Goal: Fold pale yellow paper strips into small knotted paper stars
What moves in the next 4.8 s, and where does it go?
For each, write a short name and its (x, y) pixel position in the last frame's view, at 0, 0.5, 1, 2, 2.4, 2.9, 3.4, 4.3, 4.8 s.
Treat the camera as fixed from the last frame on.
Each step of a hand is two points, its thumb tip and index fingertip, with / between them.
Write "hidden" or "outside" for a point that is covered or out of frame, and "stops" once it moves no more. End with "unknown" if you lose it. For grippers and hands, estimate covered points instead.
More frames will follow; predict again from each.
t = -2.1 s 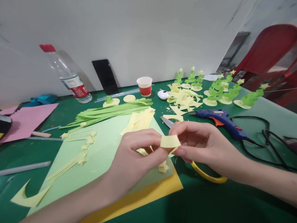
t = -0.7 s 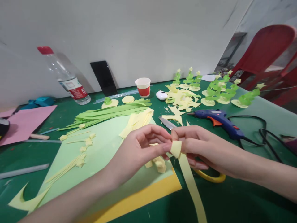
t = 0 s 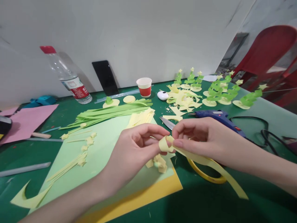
pale yellow paper strip: (169, 146) (172, 146) (171, 145) (178, 157) (179, 146) (179, 158) (178, 157) (176, 153) (173, 165)
left hand: (175, 147)/(171, 138) (180, 160)/(182, 135) (178, 149)/(179, 149) (178, 145)/(181, 149) (177, 147)/(176, 166) (172, 148)/(169, 170) (174, 149)/(168, 168) (173, 149)/(171, 172) (171, 149)/(170, 170)
right hand: (168, 148)/(176, 150) (169, 146)/(179, 149) (168, 154)/(185, 160) (173, 151)/(185, 166) (175, 143)/(183, 162) (168, 157)/(179, 165) (166, 151)/(177, 161) (172, 154)/(177, 175) (172, 164)/(199, 183)

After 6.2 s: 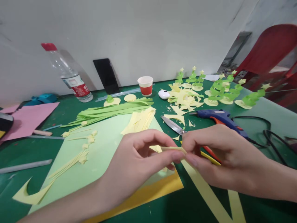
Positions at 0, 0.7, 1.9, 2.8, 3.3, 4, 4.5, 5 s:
pale yellow paper strip: (181, 152) (180, 152) (181, 160) (182, 156) (182, 158) (180, 154) (179, 158) (182, 166)
left hand: (186, 155)/(178, 158) (183, 152)/(183, 157) (178, 152)/(178, 162) (180, 150)/(176, 171) (186, 163)/(180, 179) (173, 149)/(171, 177) (169, 146)/(169, 173) (175, 149)/(170, 177)
right hand: (182, 158)/(191, 176) (183, 156)/(194, 172) (183, 161)/(196, 176) (175, 147)/(186, 168) (180, 156)/(201, 177) (178, 147)/(191, 166) (173, 158)/(203, 182) (172, 156)/(204, 173)

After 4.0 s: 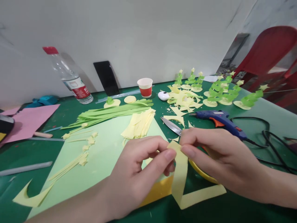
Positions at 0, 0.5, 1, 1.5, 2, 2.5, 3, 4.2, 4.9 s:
pale yellow paper strip: (179, 155) (178, 159) (181, 167) (180, 162) (179, 156) (177, 151) (179, 157) (146, 158) (143, 160)
left hand: (172, 151)/(171, 178) (169, 147)/(168, 174) (174, 150)/(169, 178) (169, 148)/(165, 174) (174, 150)/(175, 177) (171, 148)/(167, 171) (175, 157)/(165, 181) (148, 164)/(141, 176) (141, 156)/(136, 174)
right hand: (177, 148)/(190, 166) (172, 159)/(202, 182) (171, 158)/(202, 174) (169, 163)/(199, 184) (171, 148)/(193, 176) (175, 159)/(196, 175) (173, 162)/(185, 174) (146, 158)/(160, 166) (138, 163)/(151, 167)

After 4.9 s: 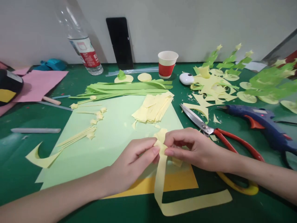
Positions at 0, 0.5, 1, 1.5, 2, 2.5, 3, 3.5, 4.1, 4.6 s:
pale yellow paper strip: (161, 151) (163, 152) (164, 151) (171, 152) (165, 149) (158, 145) (158, 143) (159, 144) (163, 150) (162, 149)
left hand: (158, 145)/(150, 163) (159, 149)/(156, 166) (162, 150)/(158, 166) (165, 160)/(166, 165) (170, 154)/(165, 161) (165, 146)/(159, 157) (164, 144)/(157, 158) (163, 142)/(158, 160) (165, 147)/(164, 165) (163, 146)/(161, 155)
right hand: (158, 154)/(170, 159) (158, 164)/(167, 161) (167, 151)/(174, 164) (171, 148)/(188, 161) (169, 148)/(182, 164) (163, 165)/(166, 171) (159, 166)/(163, 166) (160, 164)/(168, 162) (163, 160)/(170, 165) (162, 160)/(166, 162)

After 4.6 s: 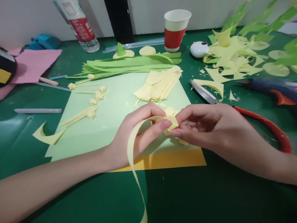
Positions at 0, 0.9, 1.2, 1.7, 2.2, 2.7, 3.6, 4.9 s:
pale yellow paper strip: (168, 122) (165, 122) (167, 125) (171, 122) (170, 121) (170, 117) (170, 122) (183, 129)
left hand: (170, 120)/(167, 129) (170, 122)/(165, 133) (171, 124)/(163, 135) (173, 125)/(170, 131) (169, 123)/(170, 114) (170, 122)/(172, 130) (171, 125)/(172, 131) (176, 135)/(189, 140)
right hand: (168, 134)/(173, 136) (168, 136)/(178, 148) (162, 140)/(184, 155) (168, 133)/(195, 154) (172, 128)/(187, 134) (166, 136)/(175, 132) (172, 134)/(189, 155) (177, 135)/(197, 150)

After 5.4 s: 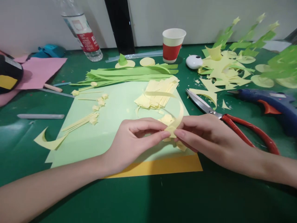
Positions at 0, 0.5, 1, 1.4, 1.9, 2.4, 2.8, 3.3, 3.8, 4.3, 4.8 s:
left hand: (169, 136)/(176, 137) (167, 134)/(174, 141) (166, 135)/(173, 140) (166, 136)/(173, 140) (167, 131)/(172, 148) (163, 134)/(175, 155) (171, 141)/(171, 159) (169, 142)/(167, 159) (164, 136)/(166, 158) (165, 133)/(162, 155) (168, 133)/(169, 140)
right hand: (173, 133)/(181, 149) (173, 131)/(180, 146) (172, 131)/(180, 146) (167, 130)/(175, 143) (170, 132)/(175, 143) (167, 132)/(172, 145) (168, 136)/(172, 143) (169, 136)/(178, 149) (180, 134)/(173, 146) (180, 134)/(178, 149) (171, 138)/(175, 144)

